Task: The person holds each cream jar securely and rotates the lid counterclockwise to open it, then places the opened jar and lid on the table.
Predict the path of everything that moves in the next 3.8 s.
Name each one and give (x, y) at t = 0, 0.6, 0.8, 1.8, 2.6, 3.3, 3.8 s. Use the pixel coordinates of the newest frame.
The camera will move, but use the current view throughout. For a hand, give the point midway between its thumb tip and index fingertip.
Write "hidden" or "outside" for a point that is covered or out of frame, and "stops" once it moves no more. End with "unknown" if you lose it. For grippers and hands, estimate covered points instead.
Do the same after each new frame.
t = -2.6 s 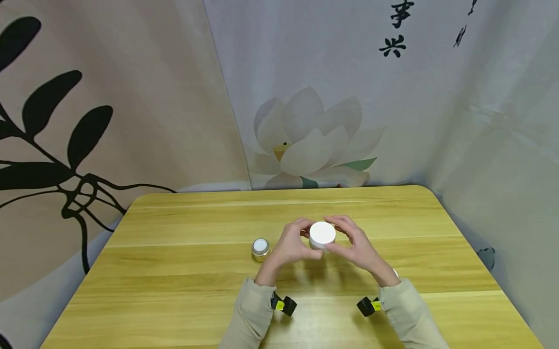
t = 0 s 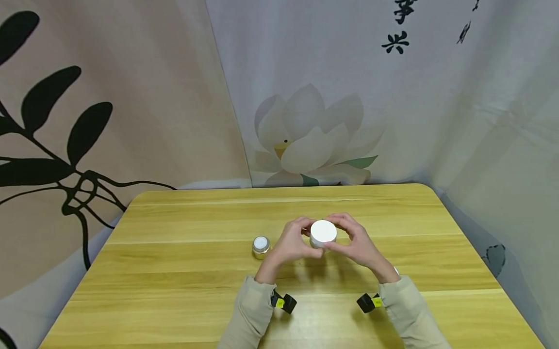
frosted cream jar: (321, 243) (320, 243) (319, 242) (308, 235) (301, 233) stops
white jar lid: (323, 232) (325, 229) (327, 227) (342, 228) (352, 232) (357, 238) (355, 243)
left hand: (317, 238) (316, 239) (316, 239) (303, 235) (296, 235) stops
right hand: (318, 234) (321, 230) (323, 229) (336, 230) (346, 236) (347, 238) (345, 242)

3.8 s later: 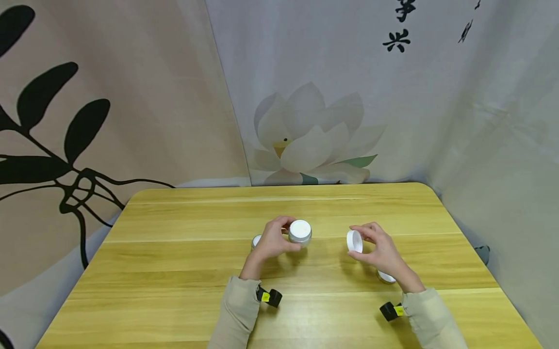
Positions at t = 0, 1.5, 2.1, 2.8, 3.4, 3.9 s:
frosted cream jar: (300, 233) (301, 234) (301, 239) (303, 246) stops
white jar lid: (355, 242) (351, 257) stops
left hand: (295, 235) (297, 236) (296, 240) (297, 247) stops
right hand: (344, 241) (340, 259) stops

